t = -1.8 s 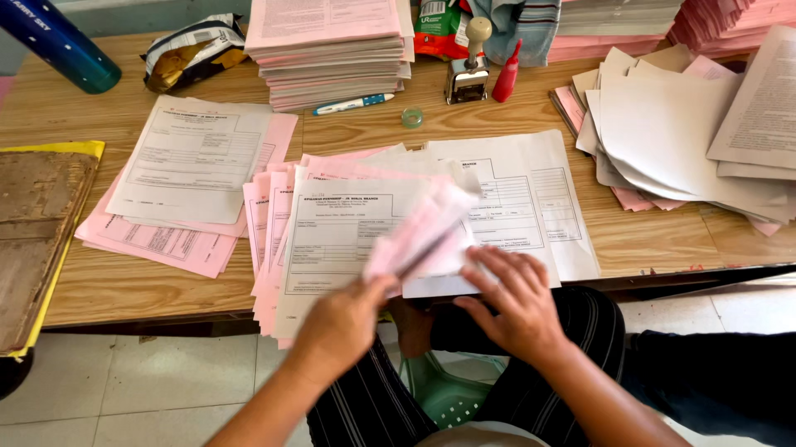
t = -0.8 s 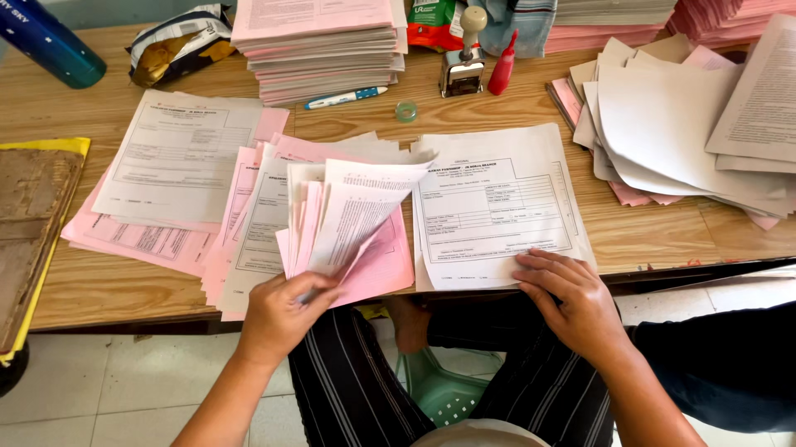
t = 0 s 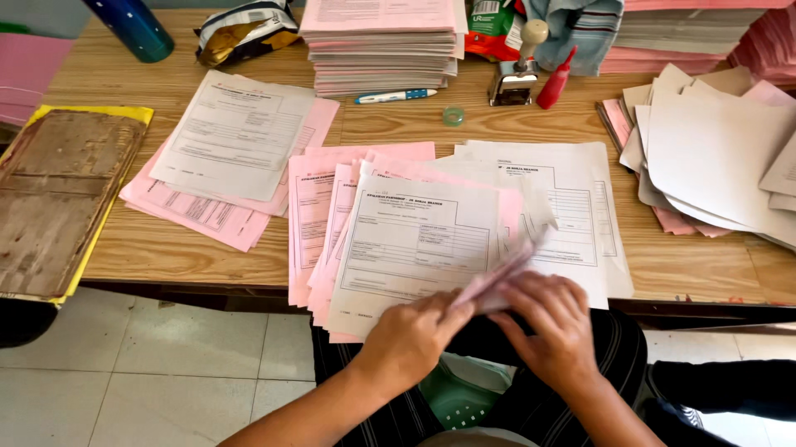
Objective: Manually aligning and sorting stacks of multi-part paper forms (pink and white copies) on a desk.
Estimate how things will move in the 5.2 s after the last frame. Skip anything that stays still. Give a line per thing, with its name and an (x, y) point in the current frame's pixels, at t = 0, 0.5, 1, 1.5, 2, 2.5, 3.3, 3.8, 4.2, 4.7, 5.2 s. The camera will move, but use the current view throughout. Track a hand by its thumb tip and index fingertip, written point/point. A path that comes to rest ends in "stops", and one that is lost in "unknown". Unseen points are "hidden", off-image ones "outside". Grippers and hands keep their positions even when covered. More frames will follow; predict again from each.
bundle of pink and white forms: (423, 248) (381, 201) (370, 213) (401, 197) (388, 143) (372, 198) (488, 242) (574, 102) (508, 101) (555, 126) (573, 116)
stack of pink forms: (317, 217) (317, 217) (317, 217) (317, 217) (392, 247) (403, 247) (366, 234) stops
single white form: hidden hidden hidden (441, 262) (555, 217) (555, 217) hidden hidden hidden hidden hidden
left hand: (456, 309)/(468, 299) (366, 262)/(355, 292) (382, 298)/(367, 288) (396, 272)/(427, 253) (362, 236)/(398, 222) (356, 263)/(378, 238) (492, 260)/(465, 206) (442, 125)/(410, 85) (470, 181)/(469, 148) (491, 185)/(510, 119) (458, 170)/(454, 140)
right hand: (494, 313)/(502, 290) (547, 296)/(545, 291) (547, 291)/(539, 279) (467, 309)/(456, 304) (414, 294)/(410, 287) (433, 276)/(446, 239) (533, 254)/(537, 244) (633, 166)/(670, 128) (571, 198)/(572, 145) (549, 203)/(536, 204) (622, 175)/(611, 169)

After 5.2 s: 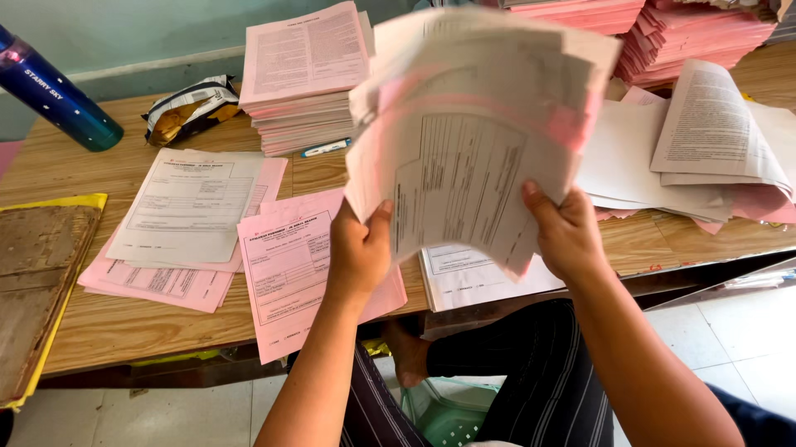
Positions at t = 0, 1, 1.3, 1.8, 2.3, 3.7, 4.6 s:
bundle of pink and white forms: (470, 143) (478, 148) (470, 183) (476, 198) (473, 209) (468, 187) (466, 197)
left hand: (386, 201)/(380, 177) (396, 213)/(390, 177) (415, 226)/(403, 190) (417, 249)/(406, 208) (411, 236)/(393, 198) (407, 224)/(400, 195) (405, 232)/(398, 199)
right hand: (522, 183)/(514, 179) (524, 197)/(519, 185) (498, 226)/(495, 212) (524, 226)/(518, 210) (526, 219)/(535, 200) (518, 212)/(510, 194) (514, 218)/(507, 200)

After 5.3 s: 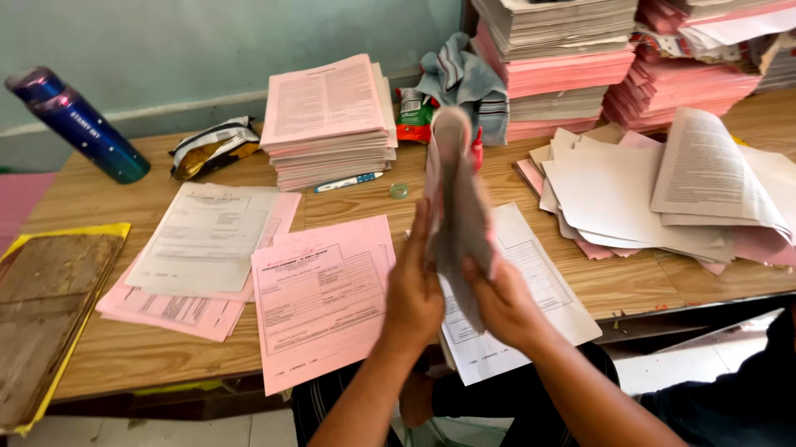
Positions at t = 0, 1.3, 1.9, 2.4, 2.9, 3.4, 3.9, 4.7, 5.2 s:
bundle of pink and white forms: (456, 205) (338, 233) (321, 251) (329, 253) (320, 271) (309, 282) (319, 282) (419, 130) (472, 149)
stack of white forms: (516, 298) (516, 298) (516, 298) (516, 298) (516, 298) (516, 298) (516, 298) (516, 298) (503, 277)
stack of pink forms: (326, 300) (326, 300) (326, 300) (326, 300) (326, 300) (326, 300) (326, 300) (320, 299) (321, 322)
left hand: (428, 261)/(423, 201) (275, 310)/(262, 272) (263, 291)/(219, 259) (282, 302)/(270, 273) (268, 288)/(259, 263) (270, 289)/(264, 265) (277, 283)/(245, 247) (408, 373)/(388, 290) (504, 337)/(510, 309)
right hand: (464, 261)/(456, 263) (402, 256)/(396, 258) (365, 272)/(367, 258) (387, 256)/(376, 254) (374, 249)/(405, 177) (348, 239)/(290, 204) (307, 240)/(301, 227) (471, 79)/(468, 80) (513, 75)/(511, 76)

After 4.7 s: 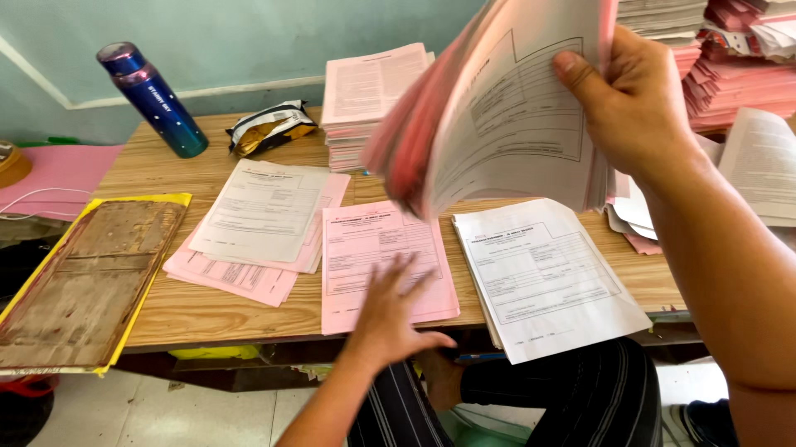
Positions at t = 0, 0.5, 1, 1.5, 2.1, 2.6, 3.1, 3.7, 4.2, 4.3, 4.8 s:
bundle of pink and white forms: (498, 106) (552, 125) (443, 139) (376, 197) (387, 175) (379, 192) (370, 174) (392, 219) (389, 227) (384, 210) (394, 218)
stack of white forms: (547, 276) (560, 259) (542, 239) stops
stack of pink forms: (386, 264) (393, 282) stops
left hand: (458, 346)/(439, 267) (551, 322)/(557, 296) (393, 204)/(397, 184) (390, 227)/(355, 188) (339, 233)/(320, 189) (363, 241)/(346, 189) (332, 229)/(298, 188) (343, 247)/(325, 210) (344, 235)/(293, 205) (365, 251)/(354, 208) (351, 252)/(336, 219)
right hand: (559, 56)/(553, 57) (604, 51)/(601, 53) (504, 109)/(508, 122) (390, 234)/(385, 208) (431, 194)/(422, 176) (413, 228)/(408, 196) (419, 204)/(416, 178) (424, 210)/(418, 196) (389, 204)/(441, 187) (397, 242)/(391, 207) (426, 228)/(414, 219)

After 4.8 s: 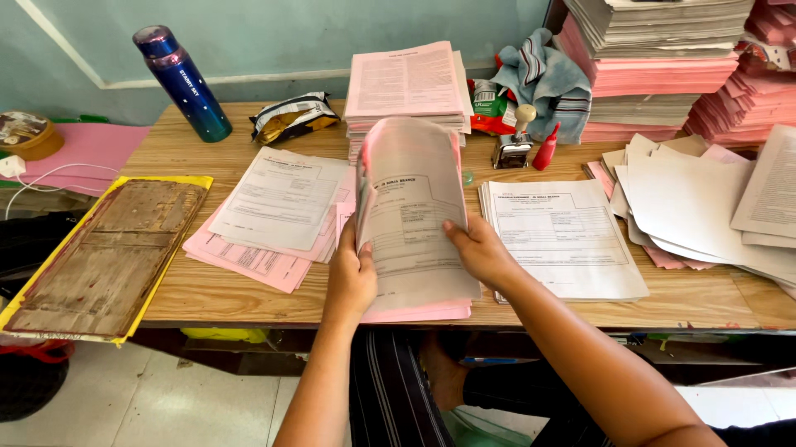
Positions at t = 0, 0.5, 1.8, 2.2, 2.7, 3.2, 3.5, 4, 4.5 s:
bundle of pink and white forms: (413, 214) (404, 231) (378, 185) (410, 206) (398, 191) (404, 206) (401, 226) stops
left hand: (368, 243)/(356, 210) (353, 231)/(350, 201) (329, 220)/(293, 192) (363, 243)/(359, 197) (344, 238)/(323, 206) (341, 258)/(330, 216) (351, 255)/(341, 223) (378, 256)/(371, 206) (353, 253)/(342, 222)
right hand: (444, 225)/(432, 216) (447, 188)/(491, 118) (451, 167)/(450, 164) (439, 231)/(427, 232) (455, 203)/(454, 187) (452, 232)/(443, 236) (442, 237)/(433, 230) (413, 243)/(407, 206) (443, 226)/(433, 215)

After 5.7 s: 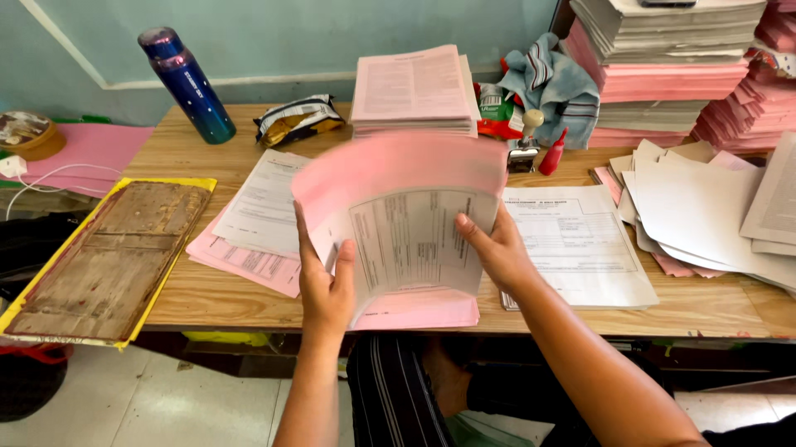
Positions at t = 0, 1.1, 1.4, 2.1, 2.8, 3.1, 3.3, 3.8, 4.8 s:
bundle of pink and white forms: (404, 217) (410, 242) (383, 210) (398, 248) (411, 226) (412, 216) (416, 230) (426, 238) (410, 228)
left hand: (350, 243)/(298, 205) (362, 249)/(330, 204) (346, 210)/(335, 204) (365, 280)/(340, 261) (369, 264)/(348, 233) (333, 264)/(332, 228) (367, 271)/(359, 245) (383, 272)/(374, 243) (393, 279)/(379, 230)
right hand: (454, 217)/(460, 197) (454, 237)/(467, 185) (408, 235)/(447, 164) (458, 241)/(453, 239) (438, 244)/(433, 245) (460, 248)/(449, 250) (452, 249)/(451, 247) (455, 252)/(452, 254) (436, 270)/(428, 249)

